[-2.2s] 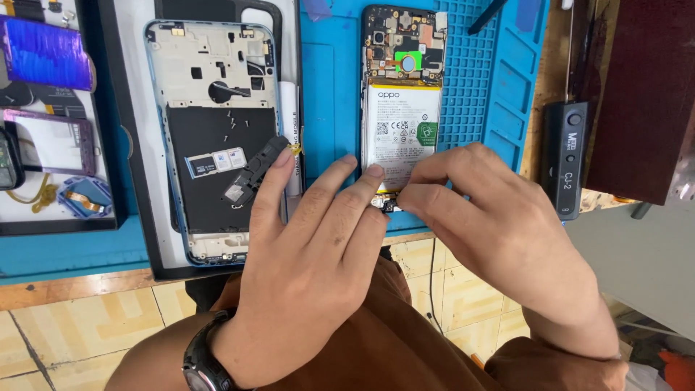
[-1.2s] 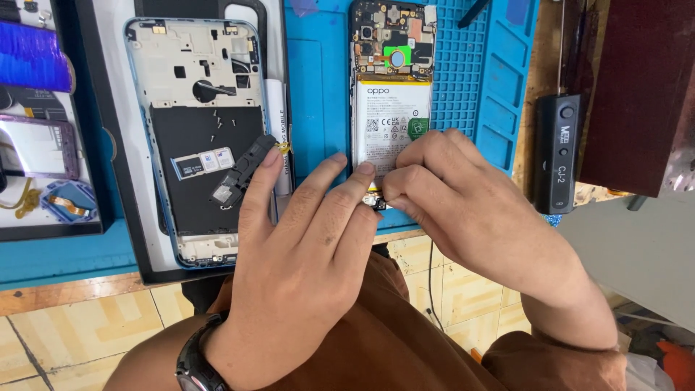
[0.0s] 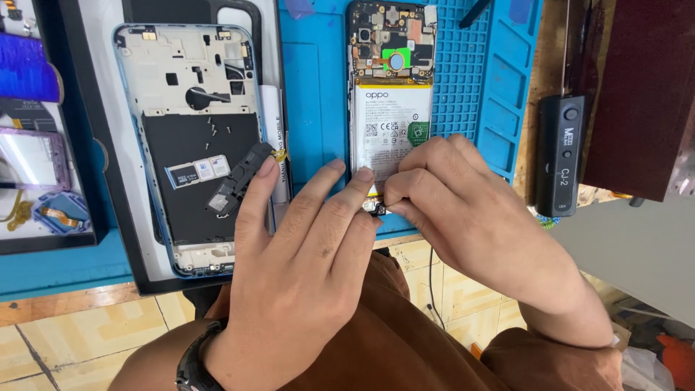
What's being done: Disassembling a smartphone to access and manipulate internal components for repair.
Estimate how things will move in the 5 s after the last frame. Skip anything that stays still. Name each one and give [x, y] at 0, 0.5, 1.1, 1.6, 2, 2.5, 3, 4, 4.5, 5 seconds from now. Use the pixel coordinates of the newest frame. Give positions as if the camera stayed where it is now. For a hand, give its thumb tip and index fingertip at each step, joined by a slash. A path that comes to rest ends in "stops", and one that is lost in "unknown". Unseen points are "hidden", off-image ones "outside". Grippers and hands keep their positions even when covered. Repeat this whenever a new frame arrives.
left hand: [373, 212]/[364, 229] [375, 210]/[366, 228] [372, 211]/[362, 230] [376, 207]/[363, 228] [383, 213]/[367, 232] [403, 208]/[388, 216] [405, 210]/[392, 211] [396, 215]/[385, 203] [396, 209]/[385, 199] [394, 235]/[394, 218]
right hand: [390, 205]/[393, 199] [407, 210]/[408, 208] [389, 210]/[390, 198] [396, 206]/[398, 195] [424, 202]/[425, 199] [428, 197]/[431, 199] [431, 199]/[437, 197] [436, 211]/[439, 198] [434, 209]/[441, 197] [434, 238]/[444, 206]

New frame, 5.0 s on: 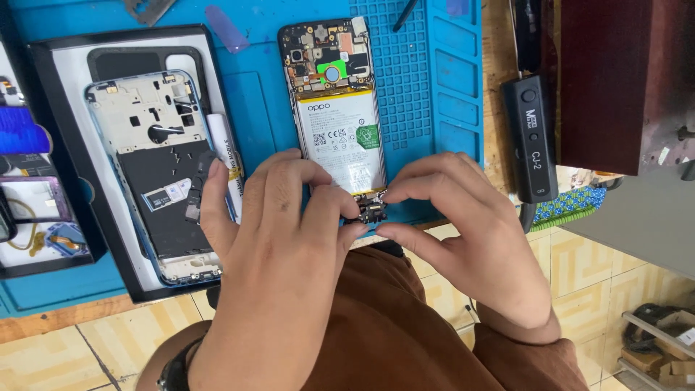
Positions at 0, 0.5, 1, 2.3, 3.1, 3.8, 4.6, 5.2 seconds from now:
small black charging-port circuit board: [371, 210] [386, 221] [304, 200] [363, 188] [363, 230] [363, 234] stops
right hand: [380, 229]/[387, 198] [444, 361]/[463, 334] unknown

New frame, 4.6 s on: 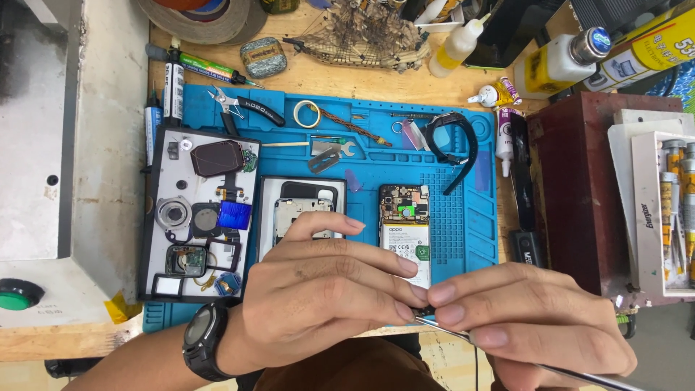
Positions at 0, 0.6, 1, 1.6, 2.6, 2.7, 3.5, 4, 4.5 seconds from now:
small black charging-port circuit board: [424, 310] [426, 307] [406, 284] [393, 308] [400, 285] [399, 279] [400, 252] [402, 253] [410, 275]
metal tweezers: [548, 366] [537, 360] [581, 331] [554, 349] [538, 337] [538, 336] [548, 313] [553, 313] [565, 298]
left hand: [392, 305]/[405, 316] [394, 305]/[408, 312] [400, 282]/[415, 257] [401, 294]/[431, 285] [406, 320]/[430, 257] [391, 293]/[419, 263] [379, 239]/[429, 242] [382, 246]/[431, 241] [405, 303]/[429, 235]
right hand: [500, 363]/[483, 335] [498, 358]/[486, 335] [592, 354]/[534, 302] [550, 367]/[504, 324] [534, 351]/[496, 305] [517, 333]/[482, 299] [519, 321]/[480, 277] [526, 323]/[480, 274] [546, 311]/[496, 269]

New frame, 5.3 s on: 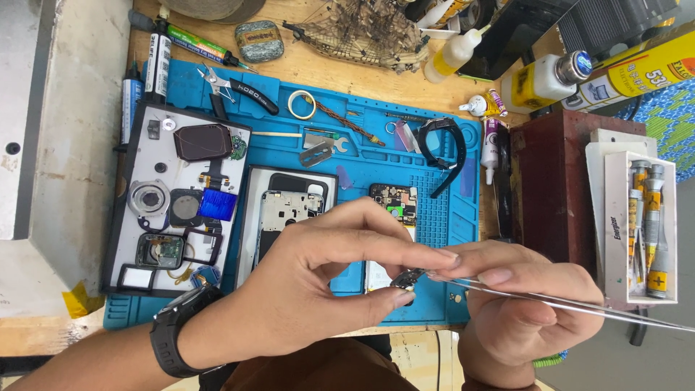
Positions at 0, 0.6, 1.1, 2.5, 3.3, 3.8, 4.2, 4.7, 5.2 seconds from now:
small black charging-port circuit board: [408, 279] [409, 278] [410, 274] [408, 291] [410, 289] [410, 290] [410, 290] [412, 291] [419, 291]
metal tweezers: [563, 303] [564, 303] [567, 304] [557, 340] [559, 342] [557, 343] [557, 347] [560, 347] [546, 224]
left hand: [411, 293]/[445, 255] [415, 293]/[445, 255] [412, 298]/[439, 247] [410, 298]/[425, 279] [419, 303]/[427, 281] [418, 302]/[426, 280] [419, 301]/[429, 282] [418, 300]/[428, 281] [427, 298]/[440, 279]
right hand: [539, 315]/[488, 275] [542, 315]/[491, 276] [540, 313]/[490, 277] [540, 355]/[493, 310] [547, 360]/[497, 311] [541, 357]/[493, 312] [540, 356]/[496, 315] [540, 359]/[493, 313] [473, 259]/[483, 281]

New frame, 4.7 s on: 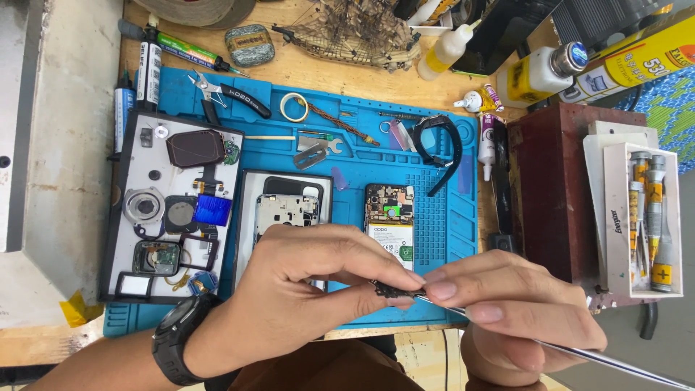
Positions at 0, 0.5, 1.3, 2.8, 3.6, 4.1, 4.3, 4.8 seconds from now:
small black charging-port circuit board: [397, 291] [406, 291] [406, 276] [423, 285] [418, 283] [411, 284] stops
metal tweezers: [548, 344] [534, 219] [566, 249] [576, 268] [570, 260] stops
left hand: [404, 300]/[413, 281] [415, 298]/[425, 279] [409, 282]/[431, 264] [409, 292]/[425, 274] [410, 293]/[425, 275] [415, 299]/[427, 271] stops
right hand: [529, 358]/[482, 311] [461, 257]/[474, 279] [441, 273]/[499, 291] [443, 288]/[502, 303] [443, 284]/[499, 301] [447, 287]/[500, 304] [450, 284]/[498, 304] [453, 287]/[500, 306]

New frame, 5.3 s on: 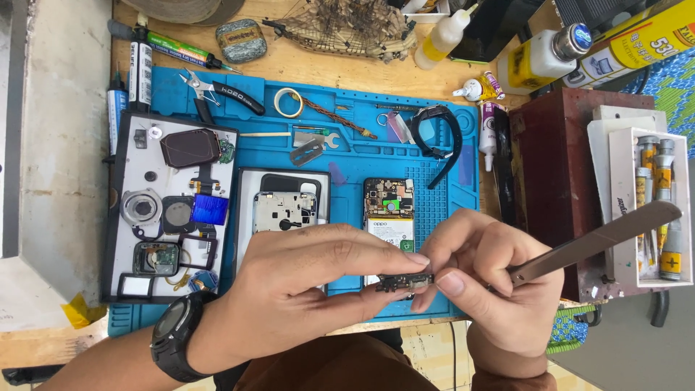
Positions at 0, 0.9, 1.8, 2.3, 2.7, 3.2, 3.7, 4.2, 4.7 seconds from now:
small black charging-port circuit board: [405, 282] [405, 281] [403, 276] [402, 289] [404, 290] [404, 293] [406, 294] [411, 289] [412, 298]
metal tweezers: [572, 252] [568, 250] [561, 250] [557, 254] [562, 260] [567, 263] [571, 270] [568, 262] [588, 296]
left hand: [403, 297]/[418, 265] [403, 297]/[410, 271] [406, 298]/[401, 285] [406, 323]/[378, 308] [403, 319]/[380, 311] [402, 328]/[393, 313] [405, 322]/[393, 315] [373, 290]/[406, 263] [402, 307]/[419, 273]
right hand: [446, 275]/[496, 295] [444, 276]/[488, 296] [440, 268]/[488, 296] [437, 269]/[485, 296] [440, 273]/[491, 297] [440, 279]/[490, 300] [443, 281]/[493, 302] [444, 284]/[492, 301] [446, 295]/[499, 308]

